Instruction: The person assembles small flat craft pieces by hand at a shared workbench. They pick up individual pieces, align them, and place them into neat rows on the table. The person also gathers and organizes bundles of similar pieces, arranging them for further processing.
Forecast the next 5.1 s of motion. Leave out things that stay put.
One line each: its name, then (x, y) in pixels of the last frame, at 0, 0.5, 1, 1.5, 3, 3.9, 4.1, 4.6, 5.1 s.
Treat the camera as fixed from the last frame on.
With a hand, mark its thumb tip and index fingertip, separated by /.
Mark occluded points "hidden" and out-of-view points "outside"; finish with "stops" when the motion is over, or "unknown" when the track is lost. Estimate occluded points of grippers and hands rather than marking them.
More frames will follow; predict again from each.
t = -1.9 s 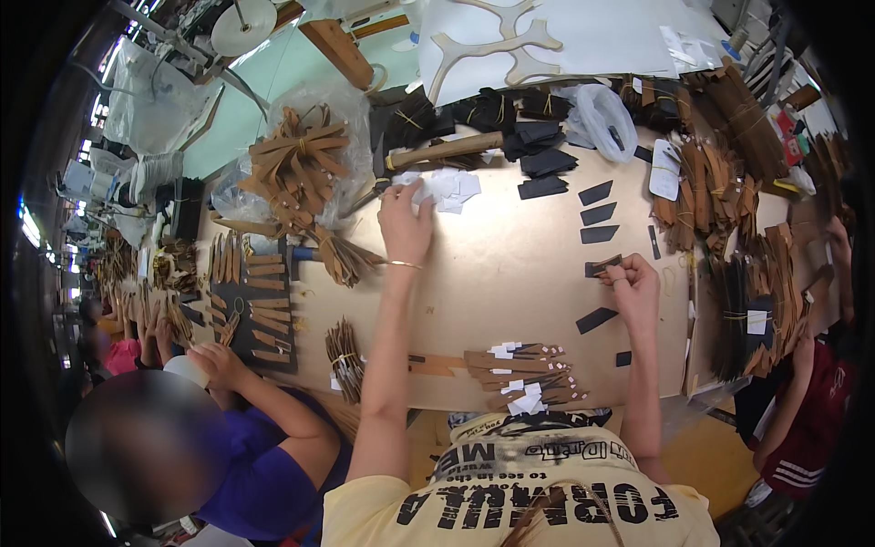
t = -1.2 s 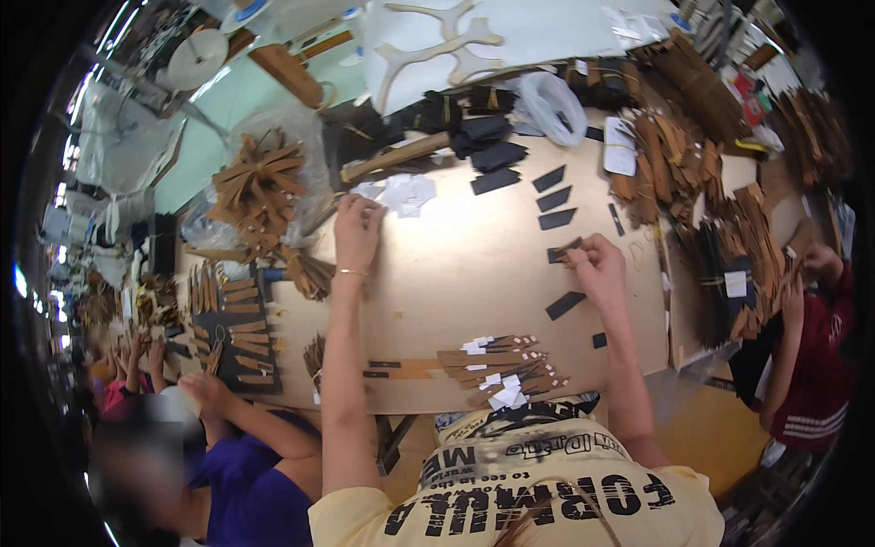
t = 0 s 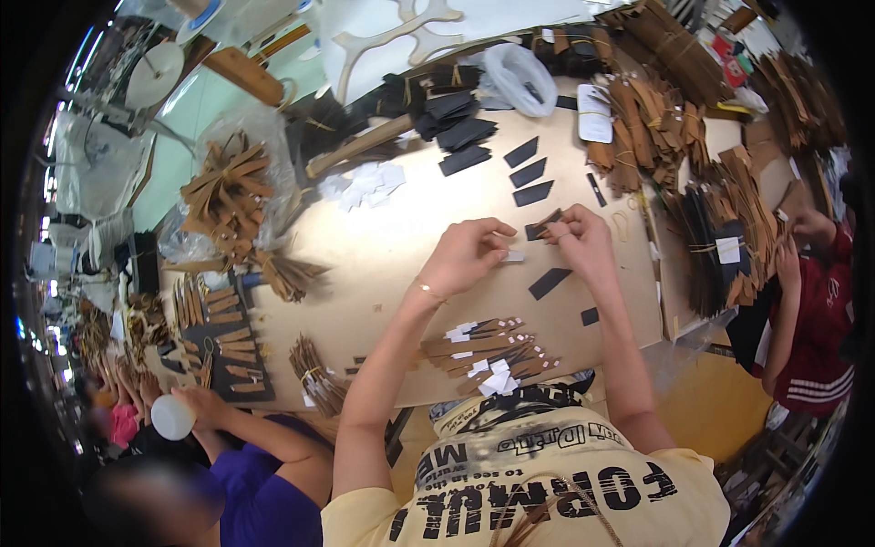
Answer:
brown leather strip with black backing: (550, 224) (550, 222) (549, 225) (540, 225) (457, 324) stops
brown leather strip: (393, 355) (393, 355) (393, 355) (393, 355) (393, 355) (393, 355) (390, 353) (379, 354) (358, 319)
small white label: (514, 253) (529, 239) (525, 237) hidden (446, 316) stops
left hand: (503, 253)/(510, 234) (519, 228)/(542, 189) (528, 224)/(541, 187) (521, 255)/(529, 230) (405, 276)/(387, 249) (383, 362)/(381, 353) (379, 359)/(378, 350) (370, 361)/(368, 360) (372, 327)/(359, 322)
right hand: (552, 224)/(557, 228) (550, 229)/(554, 230) (541, 247)/(542, 237) (544, 265)/(535, 243) (528, 278)/(531, 264) (540, 276)/(558, 229) (539, 276)/(558, 229) (534, 277)/(554, 229) (542, 274)/(553, 252)

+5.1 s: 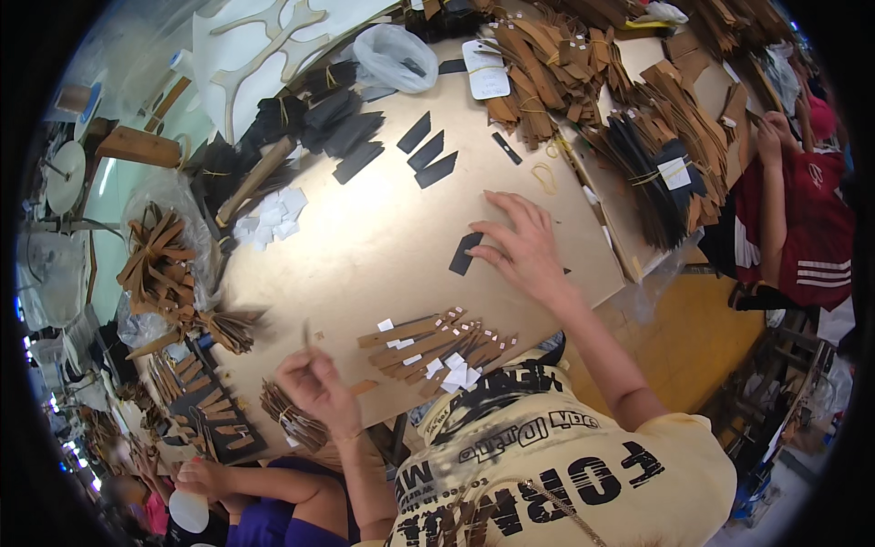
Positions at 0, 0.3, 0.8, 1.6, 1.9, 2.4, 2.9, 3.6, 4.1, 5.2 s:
brown leather strip: (309, 350) (437, 293) (453, 297) (429, 221) (439, 248) (447, 254) (453, 283) (454, 241) (453, 237) (447, 233)
black angled piece: (436, 170) (436, 170) (436, 170) (433, 173) (443, 192) (438, 212) (445, 217) (443, 205) stops
left hand: (318, 358)/(304, 357) (428, 306)/(419, 297) (444, 313)/(431, 307) (409, 228)/(408, 221) (412, 235)/(410, 229) (411, 230)/(407, 224) (416, 250)/(417, 239) (417, 222)/(414, 220) (418, 219)/(412, 217) (421, 223)/(412, 209)
right hand: (474, 253)/(479, 227) (473, 239)/(481, 219) (486, 253)/(478, 230) (454, 203)/(455, 192) (455, 228)/(459, 214) (456, 227)/(458, 215) (468, 260)/(458, 245) (467, 217)/(464, 206) (463, 209)/(463, 204) (459, 205)/(458, 200)

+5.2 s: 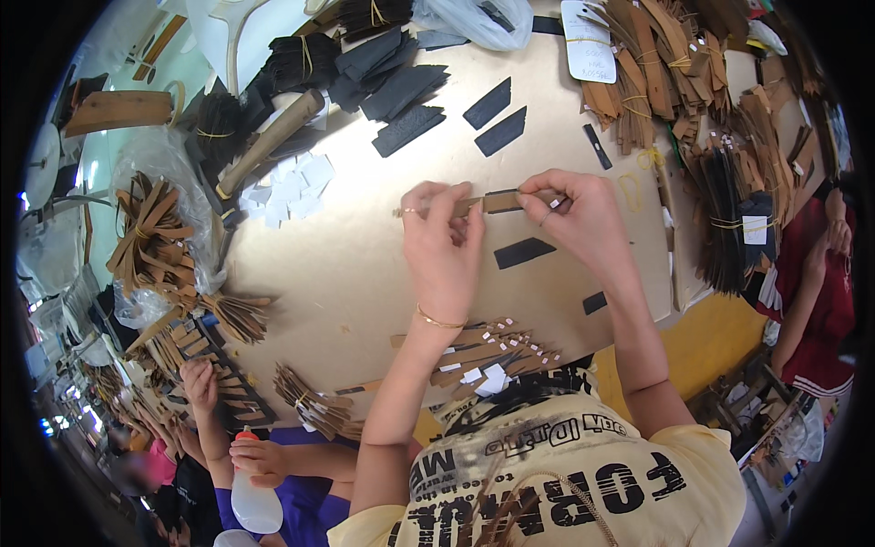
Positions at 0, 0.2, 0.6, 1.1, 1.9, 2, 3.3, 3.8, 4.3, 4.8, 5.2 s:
brown leather strip: (489, 204) (495, 201) (495, 205) (500, 200) (488, 196) (487, 198) (495, 209) (504, 203) (514, 197) stops
small white label: hidden hidden hidden hidden hidden hidden hidden hidden (281, 196) (421, 237) (486, 213)
left hand: (477, 211)/(468, 193) (481, 222)/(494, 204) (479, 224)/(491, 206) (479, 227)/(490, 206) (461, 207)/(472, 190) (462, 207)/(470, 190) (486, 217)/(475, 214) (478, 213)/(472, 207) (293, 181)/(285, 185) (386, 231)/(386, 226) (477, 201)/(465, 202)
right hand: (526, 198)/(524, 189) (526, 199)/(528, 188) (529, 219)/(532, 197) (542, 199)/(567, 177) (550, 211)/(529, 182) (552, 207)/(534, 176) (510, 199)/(511, 182) (520, 188)/(534, 164) (517, 188)/(530, 159) stops

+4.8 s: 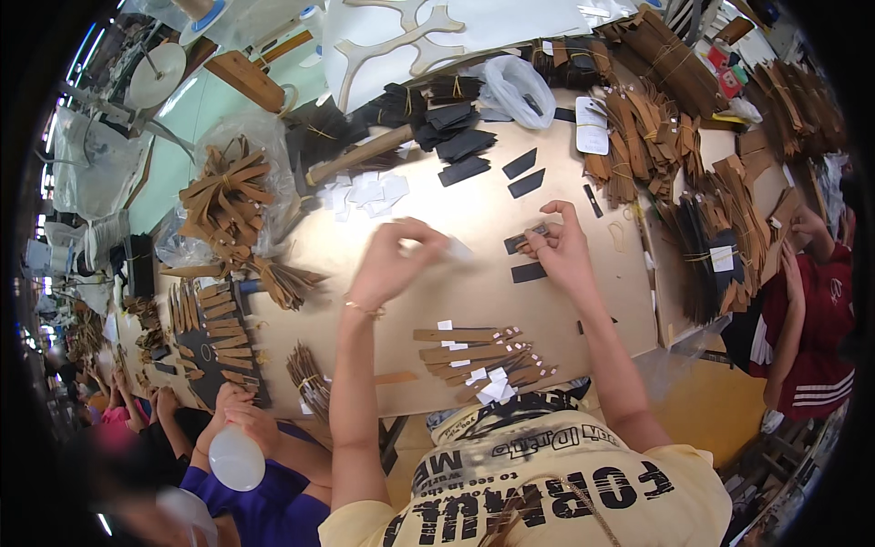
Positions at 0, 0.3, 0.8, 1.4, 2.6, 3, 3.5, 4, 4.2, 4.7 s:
brown leather strip: (526, 242) (529, 240) (525, 235) (515, 241) (516, 246) (512, 247) (503, 248) (456, 333) (454, 330) (469, 337)
black angled piece: (518, 242) (524, 240) hidden hidden hidden (533, 242) (519, 241) (465, 328) (472, 328) hidden
small white label: (458, 250) (508, 250) (513, 252) hidden (507, 238) (508, 238) (477, 281) (442, 328) stops
left hand: (434, 239)/(433, 238) (502, 238)/(493, 240) (504, 239)/(495, 242) (484, 261)/(500, 236) (517, 289)/(528, 254) (521, 291)/(527, 256) (511, 258)/(509, 218) (446, 332)/(445, 316) (396, 280)/(391, 266) (365, 243)/(354, 232)
right hand: (530, 233)/(543, 212) (532, 231)/(546, 211) (525, 244)/(537, 217) (534, 265)/(516, 238) (552, 244)/(557, 239) (546, 251)/(551, 234) (541, 253)/(543, 237) (492, 332)/(494, 325) (497, 329)/(503, 322) (567, 269)/(572, 260)

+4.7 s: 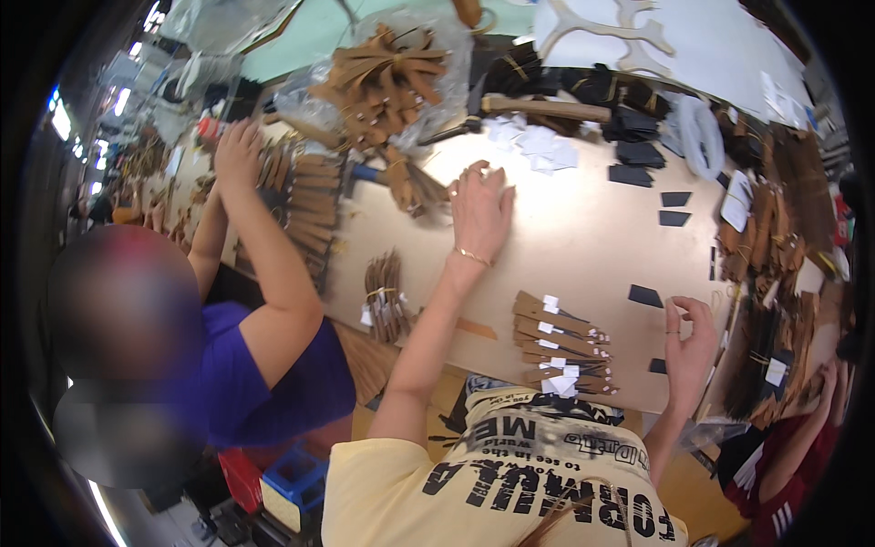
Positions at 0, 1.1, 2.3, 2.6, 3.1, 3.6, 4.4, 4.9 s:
brown leather strip: (470, 327) (565, 285) (629, 273) (631, 263) (626, 244) (627, 242) (632, 240) (635, 241)
black angled piece: (674, 219) (674, 219) (644, 241) stops
left hand: (507, 189)/(500, 174) (542, 283)/(550, 282) (609, 270)/(616, 270) (610, 266)/(613, 249) (602, 252)/(600, 237) (603, 252)/(600, 239) (599, 260)/(613, 249) (599, 265)/(610, 247)
right hand: (670, 309)/(676, 304) (604, 316)/(628, 280) (659, 278)/(660, 248) (638, 275)/(641, 259) (643, 256)/(650, 240) (643, 254)/(653, 237) (642, 252)/(655, 233) (651, 253)/(665, 230)

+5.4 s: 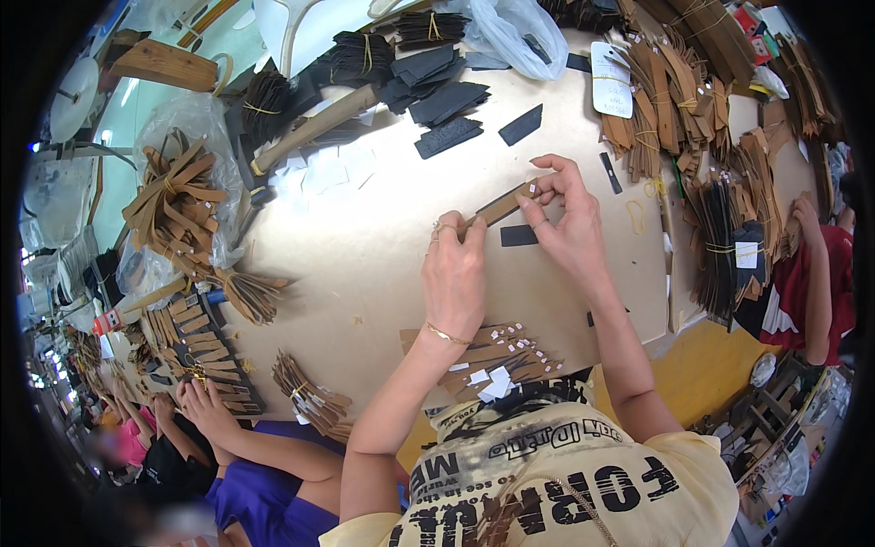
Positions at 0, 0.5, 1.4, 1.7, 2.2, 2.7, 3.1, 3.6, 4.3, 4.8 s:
brown leather strip: (491, 213) (493, 210) (499, 205) (500, 205) (502, 201) (504, 200) (489, 206) (491, 209) (492, 206) (507, 200)
black angled piece: (500, 200) (502, 196) (508, 193) (516, 191) (508, 191) (510, 191) (504, 198) (497, 207) stops
left hand: (471, 247)/(474, 220) (470, 243)/(475, 218) (470, 228)/(485, 201) (480, 228)/(503, 194) (476, 234)/(504, 193) (478, 232)/(501, 195) (480, 211)/(470, 178) (482, 219)/(476, 210) (481, 213)/(474, 212) (369, 160)/(354, 148)
right hand: (527, 200)/(537, 163) (532, 214)/(528, 186) (533, 196)/(538, 188) (527, 214)/(526, 208) (539, 192)/(541, 183) (535, 204)/(527, 189) (488, 236)/(485, 208) (504, 200)/(506, 191) stops

